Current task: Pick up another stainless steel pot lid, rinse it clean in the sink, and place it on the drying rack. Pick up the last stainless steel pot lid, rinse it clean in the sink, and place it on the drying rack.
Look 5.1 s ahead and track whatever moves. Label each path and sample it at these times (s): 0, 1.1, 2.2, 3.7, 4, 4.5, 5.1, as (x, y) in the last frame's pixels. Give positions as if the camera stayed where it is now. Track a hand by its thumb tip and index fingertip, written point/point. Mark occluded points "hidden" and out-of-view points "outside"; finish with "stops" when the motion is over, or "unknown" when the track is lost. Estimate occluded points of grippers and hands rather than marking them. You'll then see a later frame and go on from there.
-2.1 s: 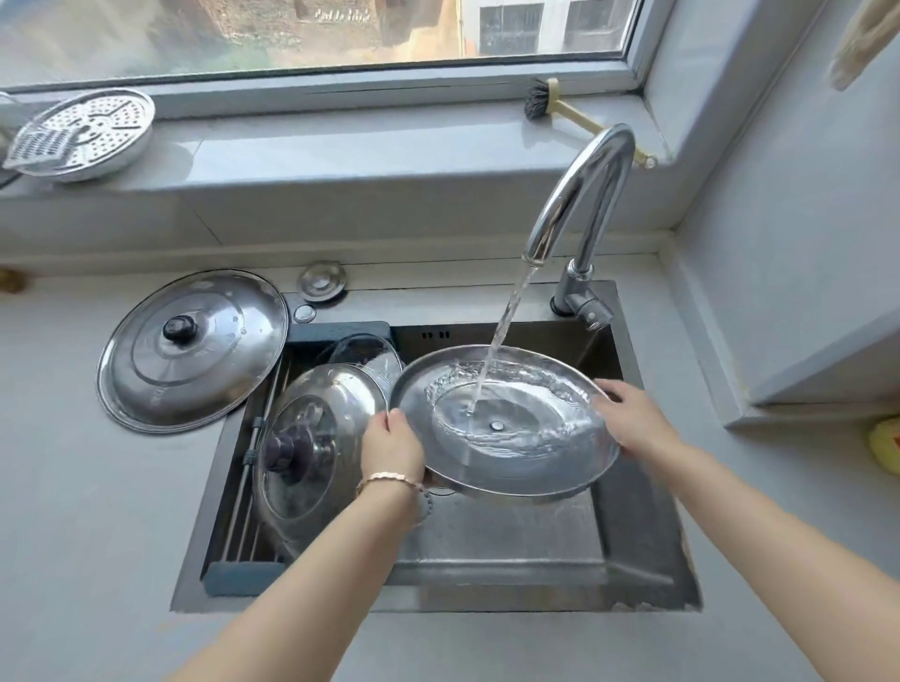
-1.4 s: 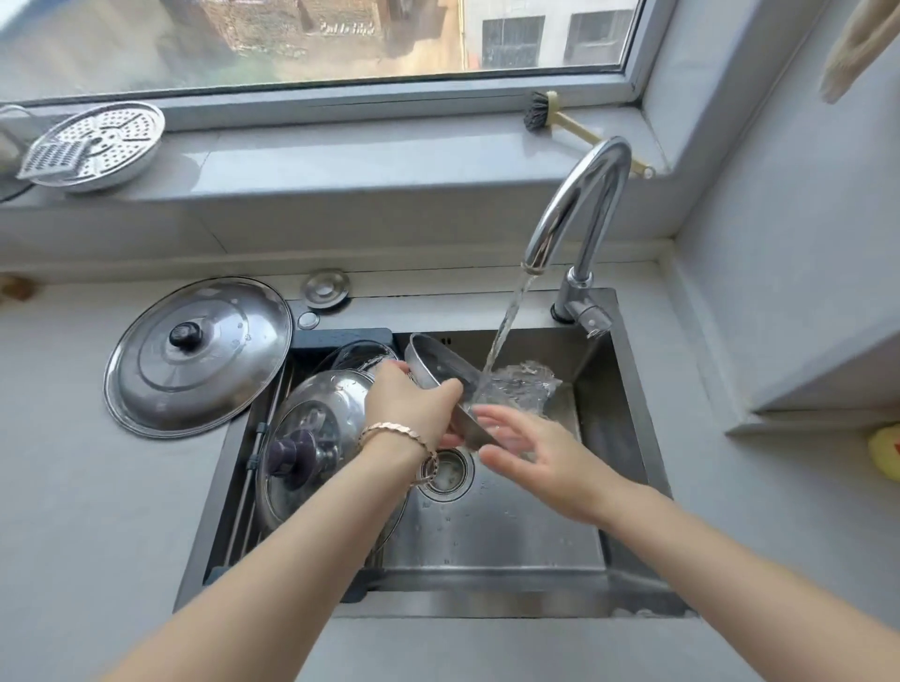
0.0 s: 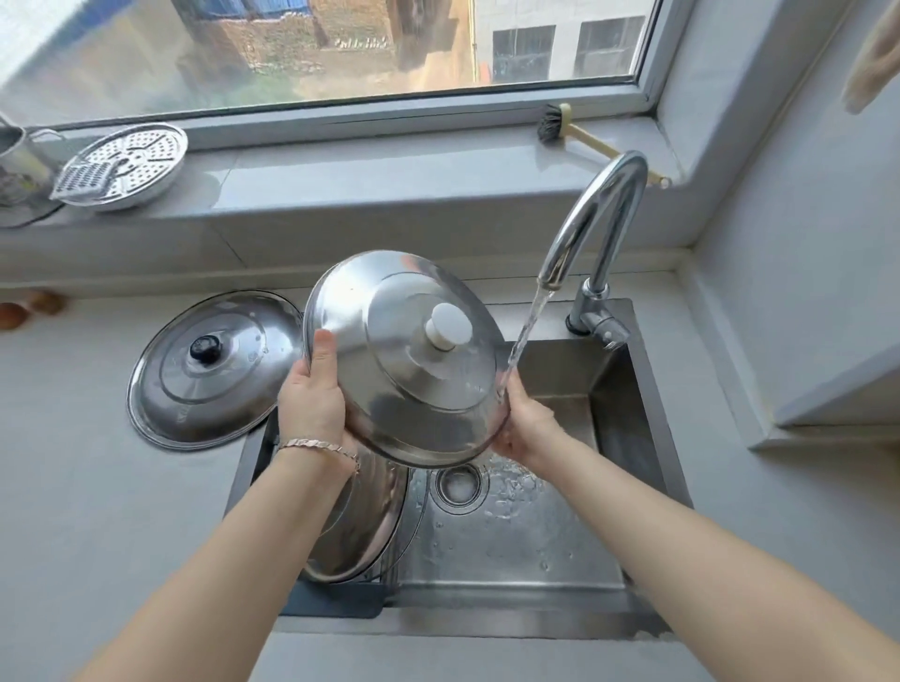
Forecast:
steel pot lid with white knob: (411, 359) (484, 433) (471, 479) (302, 434) (311, 440) stops
large steel pot lid with black knob: (218, 368) (218, 368) (218, 368) (204, 364) (191, 354) (336, 375) (475, 426)
left hand: (325, 323)/(347, 346) (505, 364)/(481, 380) (310, 459)/(317, 467) (200, 432)/(187, 429) (162, 413)/(148, 386) (215, 389)/(219, 359) (374, 353)/(407, 358)
right hand: (501, 365)/(475, 397) (560, 345)/(563, 341) (493, 438)/(504, 459) (298, 366)/(306, 362) (320, 379)/(317, 380) (504, 362)/(500, 384) (576, 386)/(578, 416)

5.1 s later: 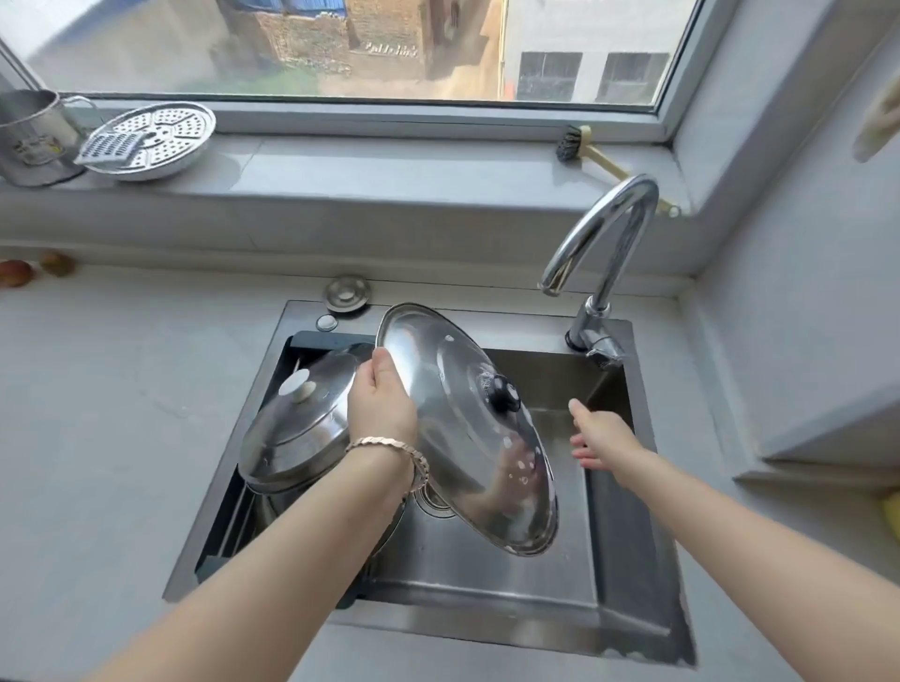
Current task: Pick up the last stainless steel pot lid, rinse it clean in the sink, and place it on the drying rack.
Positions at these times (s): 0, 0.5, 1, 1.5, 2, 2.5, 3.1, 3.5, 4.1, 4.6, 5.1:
large steel pot lid with black knob: (467, 426) (475, 410) (472, 401) (456, 393) (461, 395) (461, 396) (488, 435) (501, 452) (498, 462) (467, 414) (471, 412)
left hand: (376, 342)/(408, 351) (390, 326)/(412, 351) (378, 320)/(383, 327) (366, 334)/(384, 332) (365, 339)/(397, 358) (362, 354)/(394, 372) (396, 363)/(429, 380) (422, 364)/(445, 406) (418, 374)/(429, 422) (374, 344)/(387, 398) (371, 347)/(395, 383)
right hand: (569, 399)/(568, 429) (588, 353)/(576, 376) (599, 362)/(579, 387) (483, 399)/(503, 372) (519, 374)/(530, 388) (425, 437)/(458, 368) (412, 392)/(406, 341) (434, 356)/(444, 319) (442, 356)/(456, 329) (531, 373)/(528, 385) (533, 389)/(539, 375)

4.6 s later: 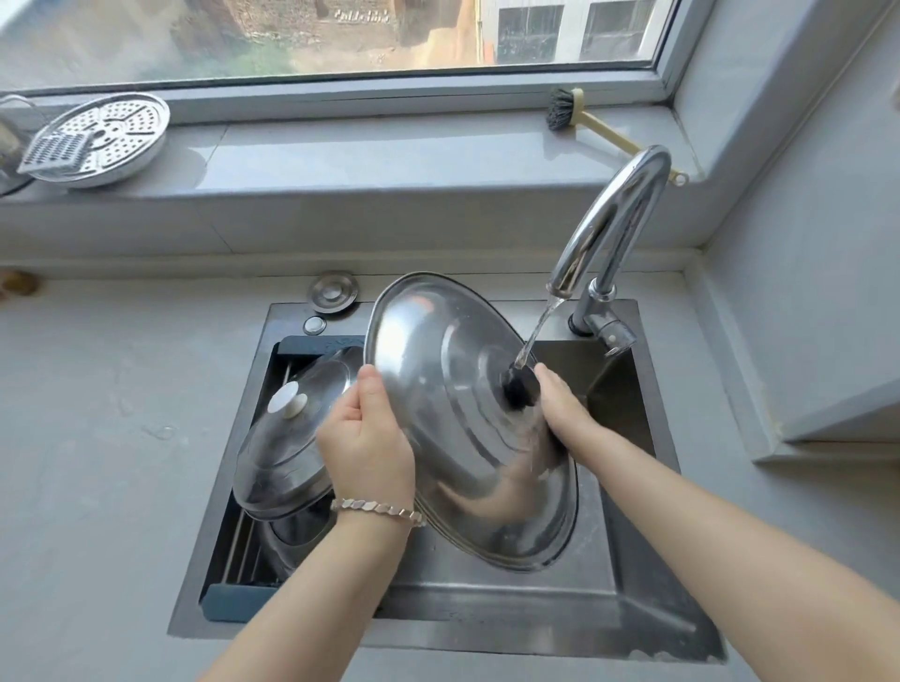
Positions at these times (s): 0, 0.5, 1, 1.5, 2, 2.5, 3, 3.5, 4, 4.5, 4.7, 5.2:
large steel pot lid with black knob: (471, 419) (475, 418) (430, 364) (399, 331) (474, 381) (535, 411) (551, 446) (597, 453) (573, 457) (517, 429) (530, 453) (534, 462)
left hand: (362, 364)/(381, 425) (359, 366)/(390, 405) (322, 337)/(354, 402) (285, 324)/(326, 384) (372, 335)/(404, 391) (413, 345)/(426, 368) (458, 385)/(478, 380) (473, 394)/(473, 424) (447, 419)/(472, 453) (388, 391)/(407, 419) (405, 406)/(420, 450) (407, 410)/(420, 454)
right hand: (535, 369)/(533, 379) (540, 387)/(544, 370) (515, 424)/(523, 390) (524, 462)/(487, 426) (595, 406)/(558, 415) (656, 451)/(653, 453) (613, 447)/(620, 456) (634, 392)/(631, 397) (672, 424)/(671, 425) (479, 506)/(466, 423) (502, 437)/(515, 363) (446, 442)/(450, 367)

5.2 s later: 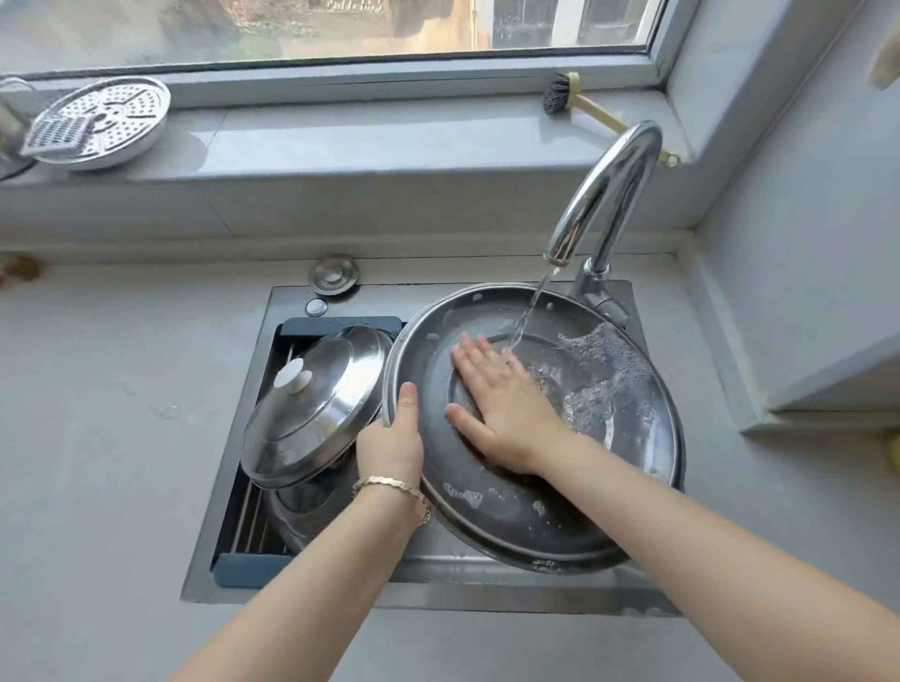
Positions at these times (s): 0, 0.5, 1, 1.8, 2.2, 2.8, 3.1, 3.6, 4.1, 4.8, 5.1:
large steel pot lid with black knob: (533, 426) (447, 404) (499, 379) (432, 305) (453, 374) (537, 482) (542, 499) (473, 450) (556, 459) (504, 377) (471, 450)
left hand: (411, 378)/(424, 419) (387, 342)/(377, 380) (410, 348)/(421, 352) (348, 332)/(360, 339) (366, 373)/(376, 380) (437, 441)/(441, 443) (434, 448)/(440, 444) (412, 407)/(400, 406) (430, 491)/(430, 474) (385, 355)/(385, 367) (396, 372)/(393, 375)
right hand: (449, 407)/(451, 340) (538, 451)/(552, 424) (417, 398)/(425, 325) (462, 466)/(468, 401) (512, 409)/(529, 357) (461, 435)/(472, 379) (468, 404)/(475, 346) (548, 452)/(559, 469) (650, 379)/(659, 404) (624, 339)/(625, 338) (512, 415)/(507, 411)

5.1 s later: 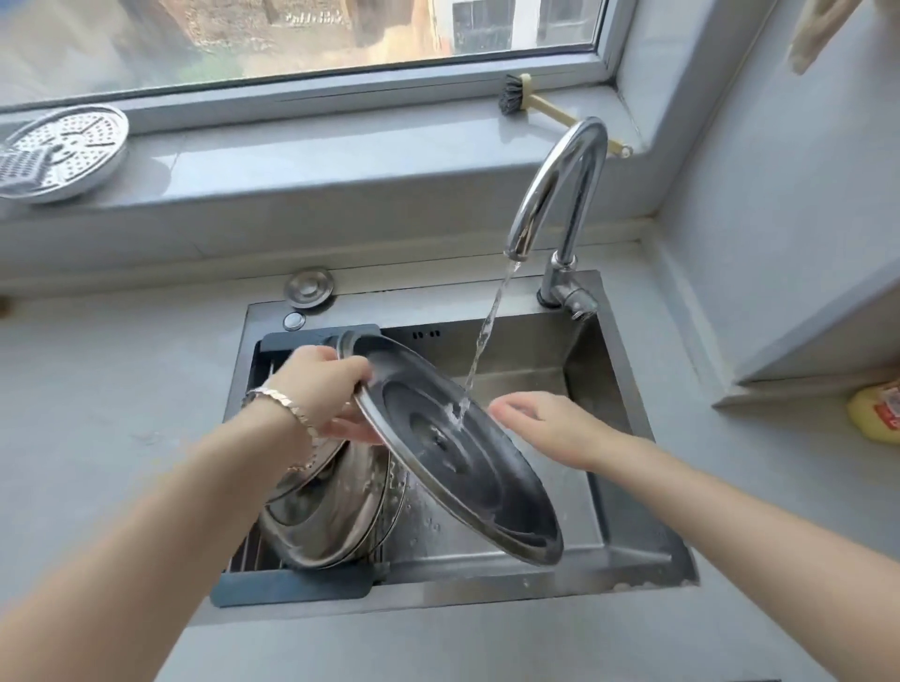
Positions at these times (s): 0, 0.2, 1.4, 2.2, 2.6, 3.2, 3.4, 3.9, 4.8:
large steel pot lid with black knob: (450, 444) (476, 412) (390, 326) (535, 365) (504, 385) (493, 415) (482, 441) (277, 451) (268, 465)
left hand: (371, 376)/(368, 379) (452, 364)/(450, 366) (243, 298)/(286, 345) (502, 313)/(502, 315) (474, 328)/(458, 325) (363, 405)/(376, 427) (294, 468)/(307, 477) (124, 518)/(136, 518) (153, 534)/(171, 524)
right hand: (489, 408)/(486, 405) (473, 478)/(461, 427) (507, 338)/(482, 355) (573, 328)/(564, 316) (538, 316)/(541, 309) (494, 369)/(494, 379) (480, 390)/(486, 392) (208, 404)/(238, 368) (224, 449)/(249, 416)

